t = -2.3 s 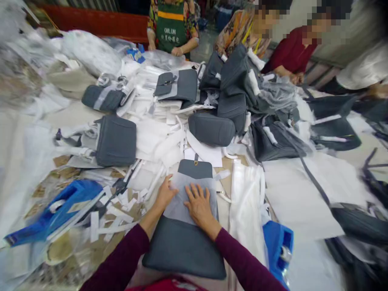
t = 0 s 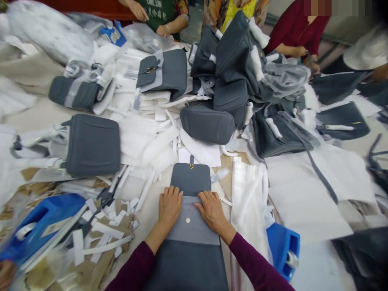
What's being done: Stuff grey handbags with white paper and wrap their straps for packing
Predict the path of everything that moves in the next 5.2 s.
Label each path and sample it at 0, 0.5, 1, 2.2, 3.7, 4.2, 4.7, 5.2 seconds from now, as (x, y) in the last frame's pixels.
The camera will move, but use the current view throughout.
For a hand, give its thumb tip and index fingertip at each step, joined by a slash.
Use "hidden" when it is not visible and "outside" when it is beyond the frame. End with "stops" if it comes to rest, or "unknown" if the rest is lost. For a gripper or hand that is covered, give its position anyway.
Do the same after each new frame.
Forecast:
grey handbag with flap and wrapped straps: (188, 239) (185, 236) (185, 227) (184, 227) (186, 235) (188, 237) (181, 261) (186, 258)
translucent white tissue sheet: (189, 221) (186, 223) (185, 225) (184, 223) (186, 223) (187, 222) (184, 234) (175, 235)
left hand: (181, 193)/(179, 196) (186, 202)/(185, 197) (191, 214)/(188, 200) (192, 213)/(189, 199) (188, 207)/(186, 197) (182, 202)/(185, 200) (182, 208)/(185, 202) (174, 219)/(175, 205)
right hand: (194, 203)/(197, 200) (195, 202)/(196, 199) (199, 201)/(199, 203) (164, 162)/(159, 161) (192, 202)/(186, 197) (193, 169)/(195, 164) (196, 217)/(188, 213) (190, 237)/(183, 229)

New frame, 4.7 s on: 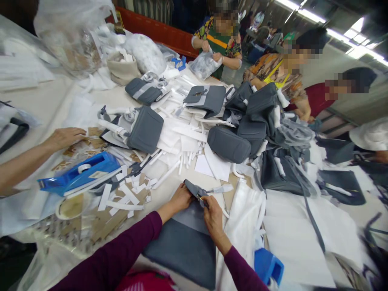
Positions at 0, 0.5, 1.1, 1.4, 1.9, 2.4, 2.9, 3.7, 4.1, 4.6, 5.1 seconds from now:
grey handbag with flap and wrapped straps: (184, 236) (188, 235) (191, 233) (193, 233) (193, 232) (191, 231) (190, 232) (191, 238) (191, 240) (190, 237) (189, 234)
translucent white tissue sheet: (192, 217) (182, 217) (189, 221) (193, 224) (185, 220) (183, 215) (182, 216) (191, 224) (190, 226) (189, 222) (180, 217)
left hand: (193, 198)/(196, 194) (184, 204)/(187, 194) (181, 210)/(182, 186) (181, 211)/(186, 190) (180, 211)/(186, 192) (181, 210)/(185, 191) (180, 208)/(185, 190) (181, 210)/(185, 193) (180, 211)/(184, 194) (177, 210)/(185, 195) (174, 211)/(183, 193)
right hand: (206, 206)/(201, 200) (195, 222)/(191, 214) (197, 215)/(195, 217) (197, 216)/(196, 218) (191, 221)/(192, 219) (190, 218)/(189, 214) (192, 215)/(190, 216) (191, 217)/(196, 217) (189, 222)/(194, 222) (191, 219)/(193, 220) (190, 218)/(190, 219)

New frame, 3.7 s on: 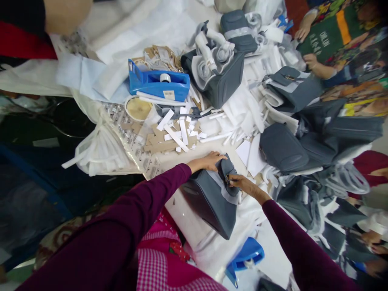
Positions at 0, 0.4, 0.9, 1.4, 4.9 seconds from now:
grey handbag with flap and wrapped straps: (213, 196) (213, 197) (210, 195) (210, 192) (198, 194)
translucent white tissue sheet: (223, 187) (222, 188) (219, 185) (213, 176) hidden
right hand: (230, 183)/(233, 185) (227, 185)/(231, 187) (221, 183)/(220, 185) (220, 183)/(217, 183) (247, 246)/(243, 241)

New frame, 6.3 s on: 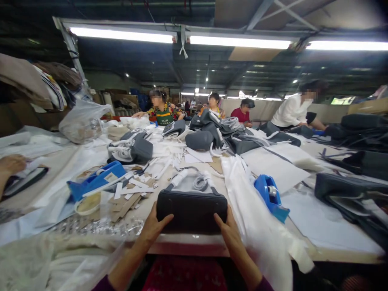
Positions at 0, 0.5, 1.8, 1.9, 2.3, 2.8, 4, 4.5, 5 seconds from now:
grey handbag with flap and wrapped straps: (192, 204) (188, 203) (191, 209) (191, 211) (187, 209) (185, 209) (183, 198) (190, 208) (193, 208)
left hand: (173, 211)/(165, 198) (175, 196)/(167, 177) (169, 202)/(163, 193) (170, 201)/(163, 193) (165, 204)/(159, 192) (153, 196)/(158, 190) (171, 195)/(163, 188) (173, 193)/(172, 191) (173, 190)/(170, 192)
right hand: (215, 212)/(222, 198) (196, 198)/(197, 181) (178, 188)/(175, 193) (175, 187)/(174, 193) (178, 205)/(175, 193) (176, 204)/(174, 192) (225, 193)/(226, 184) (213, 195)/(216, 187) (210, 191)/(212, 190)

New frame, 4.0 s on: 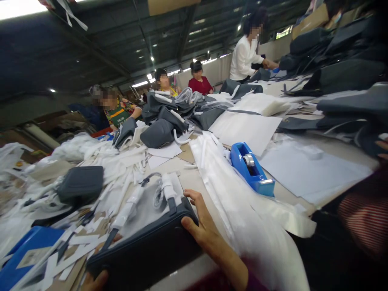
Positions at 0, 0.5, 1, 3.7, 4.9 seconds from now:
grey handbag with flap and wrapped straps: (145, 234) (143, 253) (148, 248) (158, 242) hidden
left hand: (108, 261)/(109, 240) (100, 265)/(114, 247) (114, 245)/(115, 246) (126, 207)/(126, 194) unknown
right hand: (182, 218)/(185, 195) (170, 224)/(173, 207) (169, 215)/(176, 207) (141, 240)/(138, 223) (101, 207)/(109, 201)

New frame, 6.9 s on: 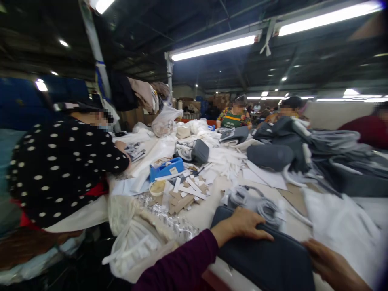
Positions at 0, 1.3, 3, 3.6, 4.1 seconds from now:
grey handbag with flap and wrapped straps: (261, 247) (251, 240) stops
left hand: (275, 243)/(260, 231) (266, 226)/(263, 227) (257, 192)/(257, 194) (256, 187)/(256, 188) (256, 187)/(256, 188)

